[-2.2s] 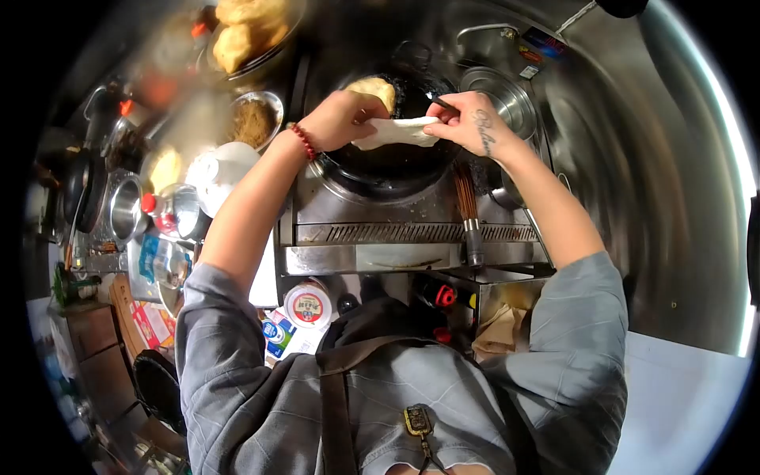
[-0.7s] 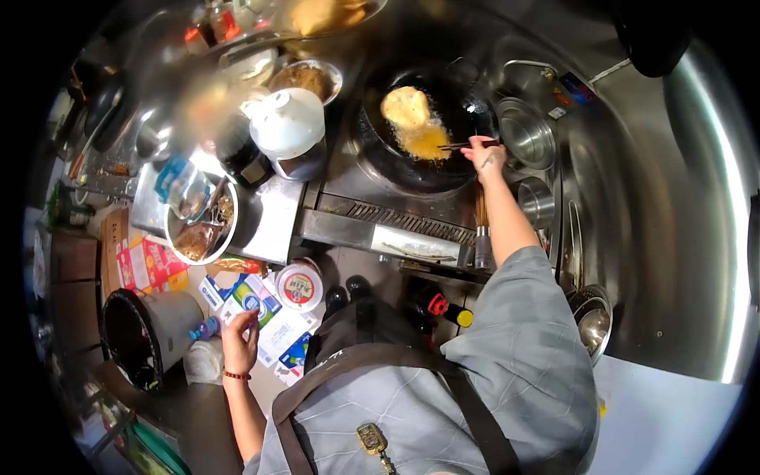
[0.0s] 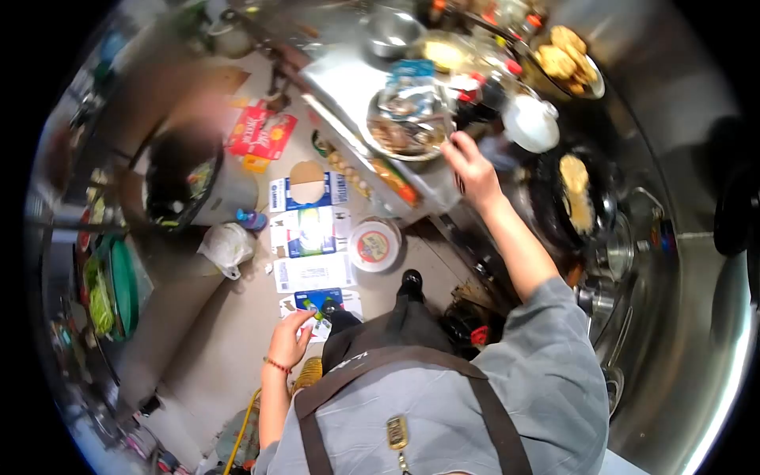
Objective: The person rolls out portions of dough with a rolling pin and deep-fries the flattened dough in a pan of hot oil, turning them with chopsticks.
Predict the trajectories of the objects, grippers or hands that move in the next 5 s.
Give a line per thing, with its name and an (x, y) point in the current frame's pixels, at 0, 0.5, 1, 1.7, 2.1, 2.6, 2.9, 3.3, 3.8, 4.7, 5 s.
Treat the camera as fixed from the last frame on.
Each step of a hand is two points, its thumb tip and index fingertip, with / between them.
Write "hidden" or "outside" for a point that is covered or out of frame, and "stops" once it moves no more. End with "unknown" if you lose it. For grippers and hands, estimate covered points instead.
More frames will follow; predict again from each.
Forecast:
dark wooden rolling pin: hidden (106, 359) (106, 359) (103, 352) (107, 353) (106, 358) (100, 372) (100, 362) (103, 364) (104, 375) (109, 380)
white speckled dough piece: hidden hidden (70, 363) (90, 341) (91, 363) (97, 374) (92, 383) (95, 375) (103, 367) stops
left hand: (309, 328)/(312, 316) (202, 421)/(198, 415) (120, 385)/(114, 376) (93, 339)/(93, 332) (97, 358)/(93, 355) (99, 358)/(92, 350) (87, 376)/(88, 367) (86, 376)/(87, 366) (93, 351)/(89, 343) (98, 363)/(90, 354) (107, 377)/(101, 367)
right hand: (458, 161)/(448, 144) (380, 117)/(389, 99) (121, 353)/(116, 357) (113, 373)/(112, 366) (114, 365)/(111, 364) (112, 370)/(106, 361) (103, 372)/(97, 367) (105, 374)/(100, 365) (98, 352)/(94, 340) (103, 366)/(98, 355) (114, 384)/(108, 371)

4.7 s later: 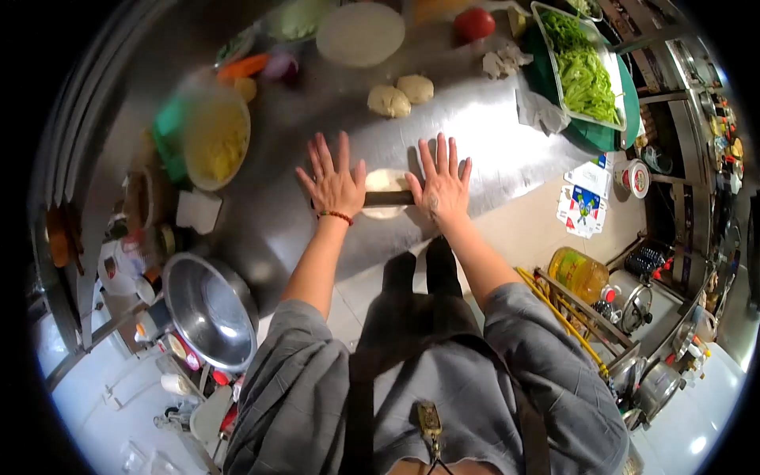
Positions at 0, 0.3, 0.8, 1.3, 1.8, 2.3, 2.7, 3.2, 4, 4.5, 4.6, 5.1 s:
dark wooden rolling pin: (385, 198) (389, 217) (386, 160) (409, 183) (376, 272) (354, 314) (367, 267) (374, 202) (377, 214) (375, 211) (363, 231) (385, 166)
white speckled dough piece: (385, 192) (385, 189) (384, 187) (388, 199) (373, 233) (378, 243) (359, 201) (366, 200) (364, 194) (373, 197) (368, 195) (362, 205)
left hand: (360, 165)/(336, 136) (365, 209)/(347, 182) (373, 130)/(362, 112) (398, 191)/(399, 177) (365, 258)/(372, 249) (383, 232)/(379, 225) (313, 215)/(296, 192) (345, 167)/(323, 138) (338, 216)/(326, 188) (370, 169)/(373, 133) (345, 208)/(349, 178) (365, 127)/(366, 98)
right hand: (412, 175)/(426, 141) (409, 227)/(418, 191) (413, 133)/(433, 103) (416, 185)/(438, 175) (391, 283)/(401, 273) (396, 322)/(405, 306) (412, 274)/(414, 251) (400, 175)/(414, 142) (406, 230)/(410, 205) (395, 214)/(423, 184) (377, 254)/(394, 220) (411, 157)/(426, 136)

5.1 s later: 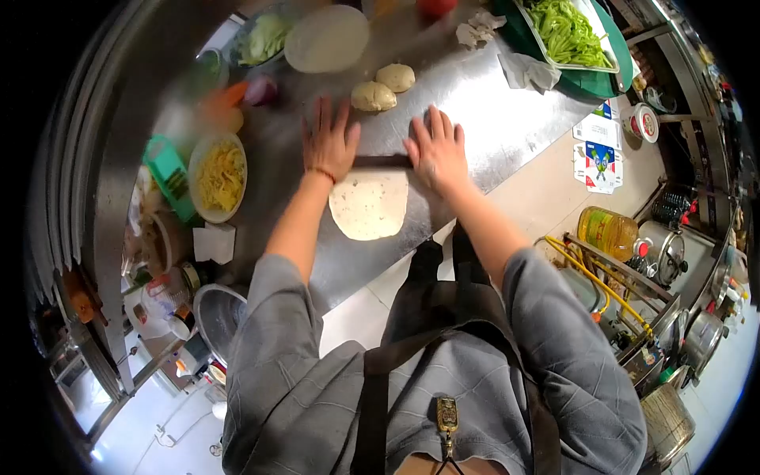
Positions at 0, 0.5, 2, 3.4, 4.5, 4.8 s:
dark wooden rolling pin: (382, 162) (360, 119) hidden hidden hidden hidden
white speckled dough piece: (368, 204) (366, 199) (743, 165) hidden hidden hidden
left hand: (354, 128)/(347, 99) (328, 234)/(308, 215) unknown
right hand: (405, 147)/(416, 122) (380, 158)/(372, 143) unknown

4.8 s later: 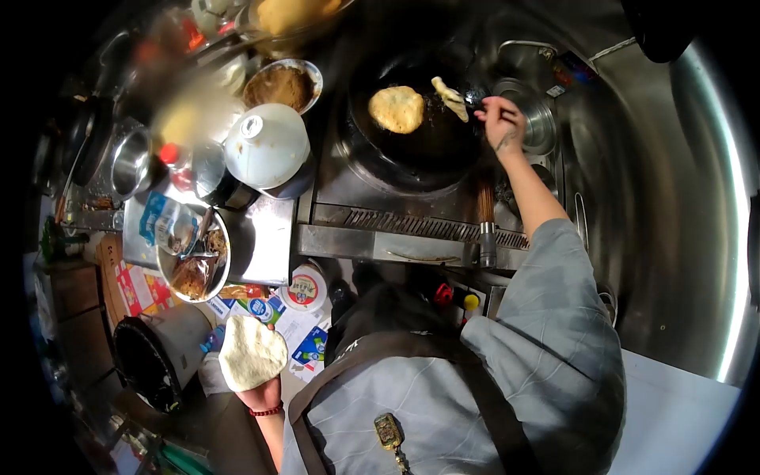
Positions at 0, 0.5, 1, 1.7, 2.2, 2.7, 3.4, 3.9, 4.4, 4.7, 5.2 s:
dark chopsticks: (477, 106) (504, 131) (449, 118) (460, 87) (472, 134) (496, 126) (479, 263) (530, 168) (448, 114) (412, 145) (487, 126)
golden fried flatbread: (397, 109) (397, 109) (397, 109) (419, 81) (418, 88) stops
pale puffy flatbread: (450, 99) (465, 111) (440, 117) (449, 133) stops
white speckled dough piece: (252, 353) (257, 343) (253, 340) (256, 353) (266, 341) (351, 262) (416, 282) (444, 178) (414, 116) (395, 143) (406, 140)
left hand: (226, 351)/(237, 322) (233, 344)/(246, 316) (226, 343)/(241, 313) (228, 353)/(237, 323) (239, 343)/(255, 311) (348, 266)/(372, 253) (422, 222)/(447, 251) (429, 171)/(426, 158) (393, 96)/(400, 98) (376, 125)/(373, 126) (346, 164)/(369, 154)
right hand: (491, 100)/(485, 103) (537, 142)/(533, 142) (459, 136)/(454, 131) (493, 87)/(487, 88) (492, 121)/(483, 123) (489, 124)/(475, 113) (454, 280)/(456, 264) (487, 179)/(492, 169) (441, 126)/(442, 121) (417, 155)/(415, 150) (499, 106)/(487, 116)

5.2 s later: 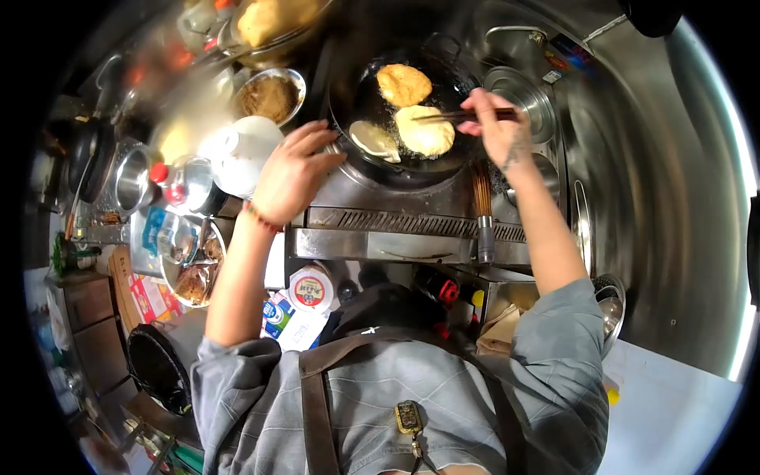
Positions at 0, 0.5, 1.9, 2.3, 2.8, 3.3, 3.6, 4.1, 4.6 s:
dark chopsticks: (461, 116) (417, 136) (448, 146) (430, 147) (465, 153) (433, 153) (448, 153) (473, 134) (471, 139)
pale puffy flatbread: (424, 131) (424, 131) (424, 131) (424, 131) (424, 131) (424, 131) (424, 131) (427, 121) (432, 116)
left hand: (318, 169)/(339, 157) (277, 292)/(289, 279) (287, 308)/(293, 296) (290, 309)/(296, 298) (291, 316)/(296, 305) (291, 324)/(297, 314) (287, 331)/(290, 319) (280, 332)/(284, 320) (280, 334)/(283, 322)
right hand: (469, 94)/(462, 106) (421, 132)/(420, 131) (460, 142)/(458, 141) (443, 149)/(441, 147) (475, 152)/(471, 149) (433, 154)/(430, 149) (451, 144)/(445, 143) (495, 135)/(487, 131) (481, 141)/(479, 136)

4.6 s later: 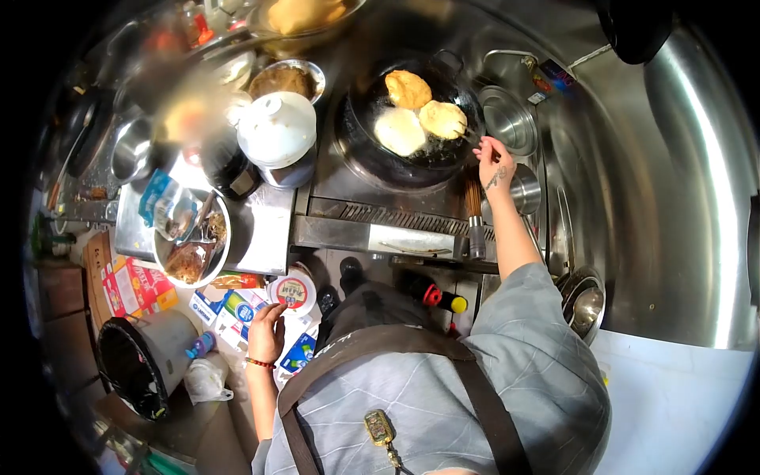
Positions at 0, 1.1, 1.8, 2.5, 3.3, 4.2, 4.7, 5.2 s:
dark chopsticks: (475, 141) (479, 124) (484, 123) (452, 140) (405, 99) (451, 65) (461, 66) (460, 67)
golden fried flatbread: (407, 89) (407, 89) (407, 89) (407, 89) (406, 89) (431, 65) (442, 68) (443, 68)
left hand: (281, 319)/(285, 306) (288, 314)/(292, 301) (293, 313)/(296, 301) (288, 323)/(293, 310) (286, 317)/(289, 304) (290, 328)/(290, 316) (289, 327)/(290, 315) (288, 334)/(288, 323)
right hand: (484, 144)/(481, 139) (496, 120)/(487, 124) (500, 122)/(493, 124) (450, 160)/(451, 156) (399, 118)/(400, 111) (464, 53)/(459, 58) (475, 55)/(471, 60) (471, 53)/(469, 58)

